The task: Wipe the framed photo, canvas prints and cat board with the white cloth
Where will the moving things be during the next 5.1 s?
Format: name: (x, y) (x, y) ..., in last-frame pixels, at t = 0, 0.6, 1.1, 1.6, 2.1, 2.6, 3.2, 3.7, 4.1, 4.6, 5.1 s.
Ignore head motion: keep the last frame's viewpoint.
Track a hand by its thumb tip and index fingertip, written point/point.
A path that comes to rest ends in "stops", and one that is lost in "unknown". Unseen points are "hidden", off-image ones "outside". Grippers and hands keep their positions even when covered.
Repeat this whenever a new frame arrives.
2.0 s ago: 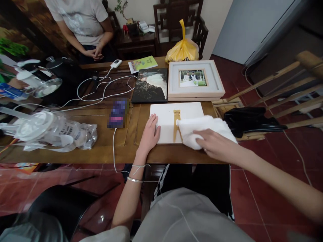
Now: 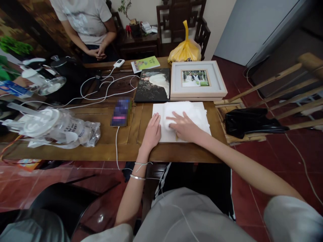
white cloth: (185, 118) (185, 131) (205, 128) (202, 112) (204, 127) (163, 107) (212, 121) (203, 109) (207, 138) (201, 108) (209, 142)
right hand: (179, 129)/(168, 129) (185, 145)/(177, 149) (206, 145)/(199, 149) (201, 124)/(197, 128) (207, 142)/(201, 145) (161, 103)/(158, 104) (211, 119)/(211, 121) (200, 119)/(193, 120) (204, 154)/(199, 159) (200, 116)/(195, 121) (216, 159)/(211, 167)

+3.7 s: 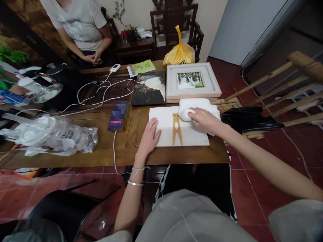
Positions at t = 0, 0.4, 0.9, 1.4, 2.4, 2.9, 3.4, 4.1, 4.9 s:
white cloth: (198, 110) (204, 139) (197, 109) (205, 143) (183, 125) (177, 136) (163, 113) (203, 117) (185, 128)
left hand: (160, 130)/(160, 120) (161, 130)/(160, 120) (160, 131)/(160, 121) (160, 130)/(161, 121) (158, 129)/(159, 119) (151, 126)/(152, 113) (158, 130)/(161, 120) stops
right hand: (196, 120)/(189, 122) (201, 155)/(197, 160) (196, 117)/(192, 122) (213, 160)/(209, 168) (179, 137)/(172, 137) (172, 152)/(166, 155) (159, 112)/(157, 116) (205, 126)/(204, 130) (177, 143)/(168, 143)

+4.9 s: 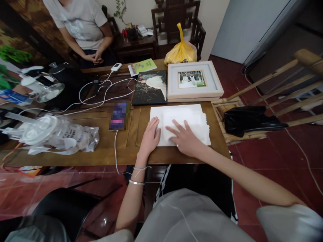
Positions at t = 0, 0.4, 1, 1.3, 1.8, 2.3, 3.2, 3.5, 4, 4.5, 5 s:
white cloth: (186, 128) (190, 133) (182, 140) (188, 116) (188, 133) (168, 114) (209, 137) (188, 140) (235, 138) (234, 123) (207, 129)
white wedding print with cat-shaped stand on its back: (178, 124) (178, 124) (178, 124) (178, 124) (178, 124) (178, 124) (177, 124) (165, 137) (203, 118) (177, 145) (149, 140)
left hand: (160, 129)/(161, 120) (160, 129)/(161, 120) (158, 130)/(161, 119) (160, 128)/(160, 118) (160, 129)/(158, 116) (161, 129)/(162, 120) (144, 124)/(143, 112) (129, 167)/(131, 116) (165, 150)/(158, 137) (155, 161)/(153, 151) (140, 157)/(134, 149)
right hand: (178, 143)/(168, 143) (185, 141)/(176, 142) (183, 154)/(174, 158) (186, 127)/(174, 127) (196, 149)/(183, 150) (162, 115)/(158, 118) (215, 142)/(220, 150) (187, 166)/(185, 164) (220, 125)/(226, 116) (224, 120)/(233, 119) (194, 147)/(198, 146)

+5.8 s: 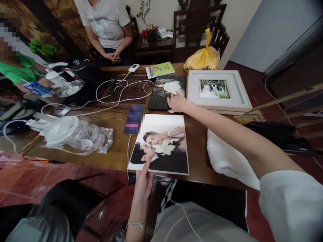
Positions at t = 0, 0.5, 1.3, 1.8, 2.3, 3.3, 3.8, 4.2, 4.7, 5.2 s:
white cloth: (232, 157) (232, 157) (232, 157) (232, 157) (232, 157) (245, 150) (249, 149) (252, 148) (232, 155) (230, 156)
white wedding print with cat-shaped stand on its back: (160, 143) (160, 139) (164, 107) (167, 97) (168, 96) (170, 94) stops
dark wedding canvas print: (167, 92) (162, 89) (168, 69) (176, 77) (192, 115) (163, 172) (179, 159) (189, 150) (200, 142) (199, 140)
left hand: (151, 157)/(145, 148) (150, 152)/(144, 145) (163, 120)/(159, 113) (166, 107)/(166, 109) (181, 131)/(174, 121) (129, 190)/(131, 193) unknown
right hand: (168, 111)/(168, 97) (167, 100)/(167, 94) (187, 80)/(179, 74) (204, 93)/(189, 83) (228, 138)/(204, 125) (249, 163)/(251, 163) unknown

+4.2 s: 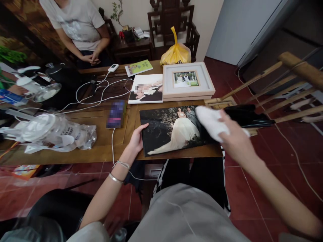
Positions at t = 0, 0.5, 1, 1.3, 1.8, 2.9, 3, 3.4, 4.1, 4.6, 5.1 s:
white cloth: (216, 124) (204, 133) (202, 133) (199, 126) (197, 121) (200, 144) (197, 140) (187, 106) (180, 113) (181, 136) (172, 108)
dark wedding canvas print: (164, 132) (174, 125) (173, 123) stops
right hand: (224, 135)/(219, 137) (204, 148)/(200, 154) (199, 147)/(198, 155) (199, 139)/(192, 143) (199, 134)/(187, 134) (205, 158)/(191, 160) (202, 153)/(188, 154) (189, 115)/(179, 113) (179, 122)/(168, 120) (180, 149)/(166, 151) (168, 116)/(155, 113)

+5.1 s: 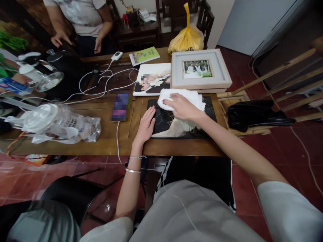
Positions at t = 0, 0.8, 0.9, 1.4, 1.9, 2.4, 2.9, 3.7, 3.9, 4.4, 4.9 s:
white cloth: (180, 101) (181, 106) (175, 112) (191, 111) (178, 102) (213, 134) (203, 100) (199, 100) (203, 115) (194, 111) (194, 129)
left hand: (156, 118)/(158, 108) (152, 116)/(154, 105) (143, 116)/(147, 102) (158, 119)/(160, 110) stops
right hand: (176, 110)/(162, 106) (173, 116)/(161, 115) (164, 122)/(155, 123) (187, 124)/(173, 122) (176, 109)/(165, 106) (218, 149)/(207, 154) (206, 112)/(194, 111) (200, 111)/(186, 109) (205, 130)/(191, 129) (196, 124)/(181, 122) (191, 145)/(177, 147)

